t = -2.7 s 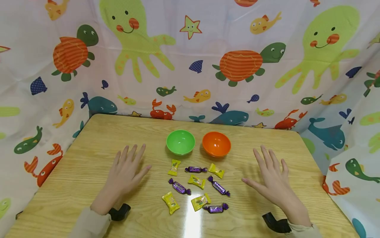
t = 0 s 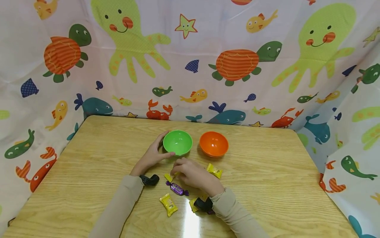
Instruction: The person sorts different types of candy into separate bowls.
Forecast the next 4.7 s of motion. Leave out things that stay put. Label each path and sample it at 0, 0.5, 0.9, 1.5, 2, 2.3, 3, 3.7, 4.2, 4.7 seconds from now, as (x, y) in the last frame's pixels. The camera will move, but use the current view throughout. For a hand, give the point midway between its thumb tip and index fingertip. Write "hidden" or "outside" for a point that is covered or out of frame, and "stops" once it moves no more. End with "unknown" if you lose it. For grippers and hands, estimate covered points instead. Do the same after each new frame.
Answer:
yellow wrapped candy: (170, 177) (172, 179) (173, 178) (177, 164) (174, 143) (174, 143) (174, 147) stops
right hand: (177, 175) (176, 178) (177, 177) (179, 165) (177, 145) (177, 144) (178, 145) (188, 148) (196, 174) (197, 184)

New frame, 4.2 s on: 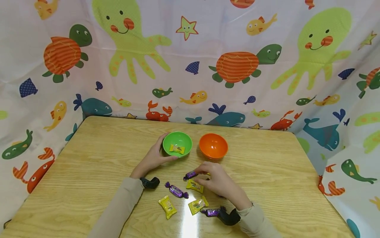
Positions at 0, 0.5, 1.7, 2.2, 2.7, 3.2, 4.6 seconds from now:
yellow wrapped candy: (195, 186) (194, 185) (193, 178) (187, 155) (177, 143) stops
right hand: (195, 176) (197, 186) (196, 178) (190, 157) (181, 144) stops

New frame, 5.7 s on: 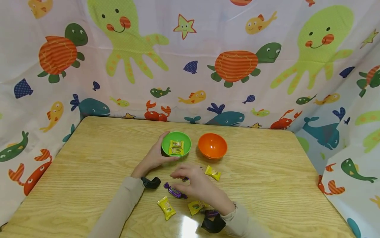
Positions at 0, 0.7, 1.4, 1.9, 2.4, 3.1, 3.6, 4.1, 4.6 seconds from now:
yellow wrapped candy: (166, 208) (166, 207) (166, 208) (166, 208) (171, 193) (176, 147) stops
right hand: (173, 182) (165, 213) (169, 207) (168, 207) (171, 192) (178, 147) (176, 147) (177, 148) (181, 145)

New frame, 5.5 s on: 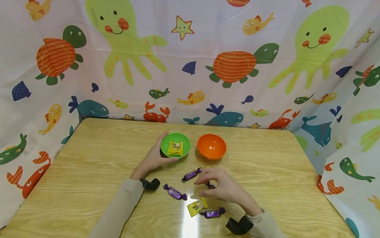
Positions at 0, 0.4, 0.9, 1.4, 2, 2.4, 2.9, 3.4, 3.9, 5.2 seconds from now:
yellow wrapped candy: (197, 207) (197, 207) (196, 206) (195, 205) (195, 203) (196, 189) (188, 157) (175, 141) (173, 143) (173, 144)
right hand: (198, 189) (198, 206) (197, 206) (197, 205) (196, 202) (197, 188) (190, 157) (178, 140) (177, 145) (203, 146)

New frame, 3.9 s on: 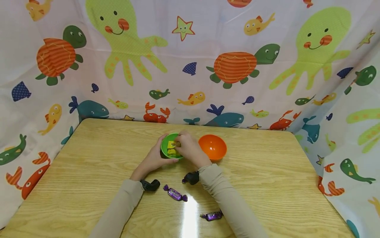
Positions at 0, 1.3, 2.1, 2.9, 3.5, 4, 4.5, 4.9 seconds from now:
yellow wrapped candy: (212, 175) (212, 175) (212, 174) (213, 175) (215, 173) (208, 157) (182, 144) (173, 146)
right hand: (177, 145) (204, 147) (214, 173) (214, 175) (215, 173) (209, 157) (185, 146) (175, 147)

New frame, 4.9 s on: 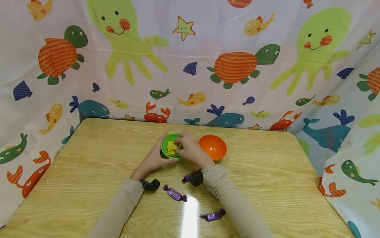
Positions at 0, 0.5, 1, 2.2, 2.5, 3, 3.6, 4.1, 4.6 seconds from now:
purple twist-wrapped candy: (175, 194) (175, 194) (175, 194) (175, 194) (175, 194) (174, 194) (177, 196) (192, 194) (206, 171)
left hand: (174, 145) (174, 145) (174, 145) (174, 146) (174, 145) (174, 145) (178, 135) (204, 138) (208, 147)
right hand: (176, 147) (175, 148) (174, 146) (177, 189) (178, 196) (180, 194) (183, 196) (198, 195) (211, 173)

